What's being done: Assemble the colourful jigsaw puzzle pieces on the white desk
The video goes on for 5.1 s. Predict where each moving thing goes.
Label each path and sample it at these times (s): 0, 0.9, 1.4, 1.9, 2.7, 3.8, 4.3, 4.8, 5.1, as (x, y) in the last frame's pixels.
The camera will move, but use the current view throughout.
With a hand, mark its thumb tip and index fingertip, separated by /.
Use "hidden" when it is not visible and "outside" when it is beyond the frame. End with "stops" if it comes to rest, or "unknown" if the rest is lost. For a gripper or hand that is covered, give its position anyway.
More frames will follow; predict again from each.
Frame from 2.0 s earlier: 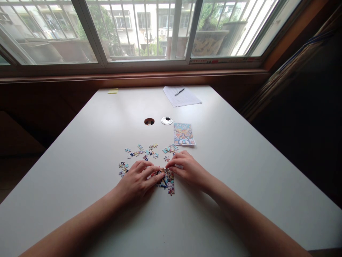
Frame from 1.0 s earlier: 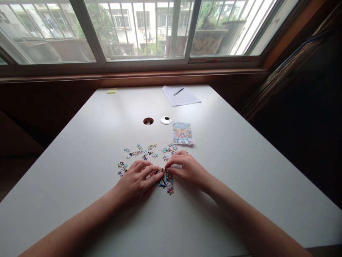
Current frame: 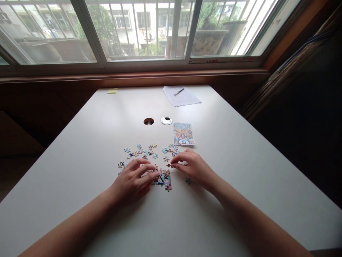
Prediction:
left hand: (149, 179)/(160, 174) (154, 190)/(166, 181) (153, 189)/(163, 185) (148, 196)/(154, 197) (152, 190)/(163, 184) (156, 191)/(165, 178) stops
right hand: (173, 165)/(171, 165) (174, 164)/(172, 166) (177, 161)/(175, 163) (179, 163)/(176, 165) (171, 178)/(169, 172) stops

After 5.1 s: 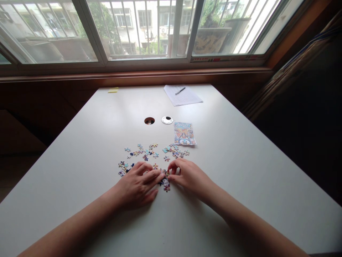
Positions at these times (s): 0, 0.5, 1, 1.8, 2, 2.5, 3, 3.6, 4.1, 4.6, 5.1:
small orange patterned jigsaw piece: (174, 166) (174, 166) (174, 166) (174, 166) (174, 166) (174, 166) (174, 166) (174, 166) (171, 167) (166, 168) (168, 170)
small multicoloured jigsaw piece: (167, 174) (167, 172) (166, 173) (165, 173) (166, 173) (167, 167) (178, 160) (178, 171) stops
right hand: (171, 176)/(170, 173) (172, 172)/(170, 172) (171, 171)/(172, 174) (171, 171)/(171, 174) (171, 172)/(171, 175) (173, 167)/(173, 170) (183, 159)/(183, 164) (182, 167)/(182, 169) (176, 167)/(173, 167) (172, 167)/(168, 169) (174, 169)/(171, 171)

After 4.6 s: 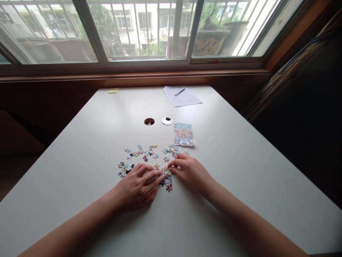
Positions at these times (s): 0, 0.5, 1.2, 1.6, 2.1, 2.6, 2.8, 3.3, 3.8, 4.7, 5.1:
small multicoloured jigsaw piece: (176, 171) (176, 171) (176, 171) (175, 172) (168, 175) stops
right hand: (172, 168)/(168, 169) (174, 170)/(170, 171) (179, 163)/(176, 165) (178, 172)/(177, 171) (171, 171)/(172, 173) (171, 174)/(170, 174) (173, 173)/(170, 175) (175, 172)/(173, 174) (173, 173)/(171, 174) stops

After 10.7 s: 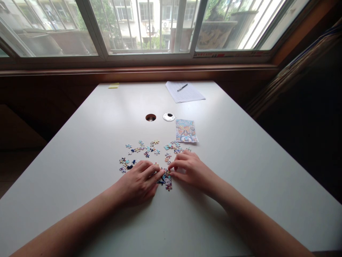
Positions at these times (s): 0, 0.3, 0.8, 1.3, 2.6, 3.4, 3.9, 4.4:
left hand: (156, 184)/(166, 172) (156, 183)/(166, 173) (155, 191)/(161, 189) (141, 175)/(149, 176) (146, 176)/(154, 176) (135, 161)/(143, 159) (110, 142)/(116, 139) (112, 142)/(117, 140)
right hand: (171, 172)/(170, 172) (175, 168)/(174, 169) (181, 161)/(181, 163) (183, 162)/(180, 164) (175, 172)/(172, 173) (186, 157)/(185, 158) (178, 164)/(173, 164) (176, 165)/(170, 166)

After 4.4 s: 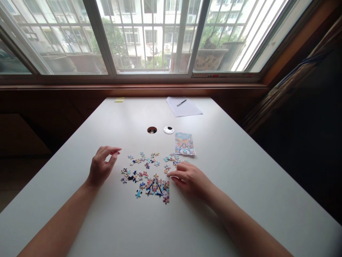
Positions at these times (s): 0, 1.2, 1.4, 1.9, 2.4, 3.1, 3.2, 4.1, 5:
left hand: (117, 153)/(121, 151) (122, 155)/(126, 154) (122, 156)/(127, 155) (122, 156)/(127, 155) (122, 157)/(126, 156) (124, 159)/(128, 159) (124, 159)/(129, 159) (126, 161)/(131, 160) (126, 161)/(132, 160)
right hand: (175, 177)/(169, 178) (172, 178)/(168, 176) (172, 178)/(166, 175) (174, 181)/(171, 183) (181, 173)/(178, 175) (174, 180)/(173, 177) (175, 179)/(173, 177) (177, 174)/(173, 174) (177, 175)/(173, 174)

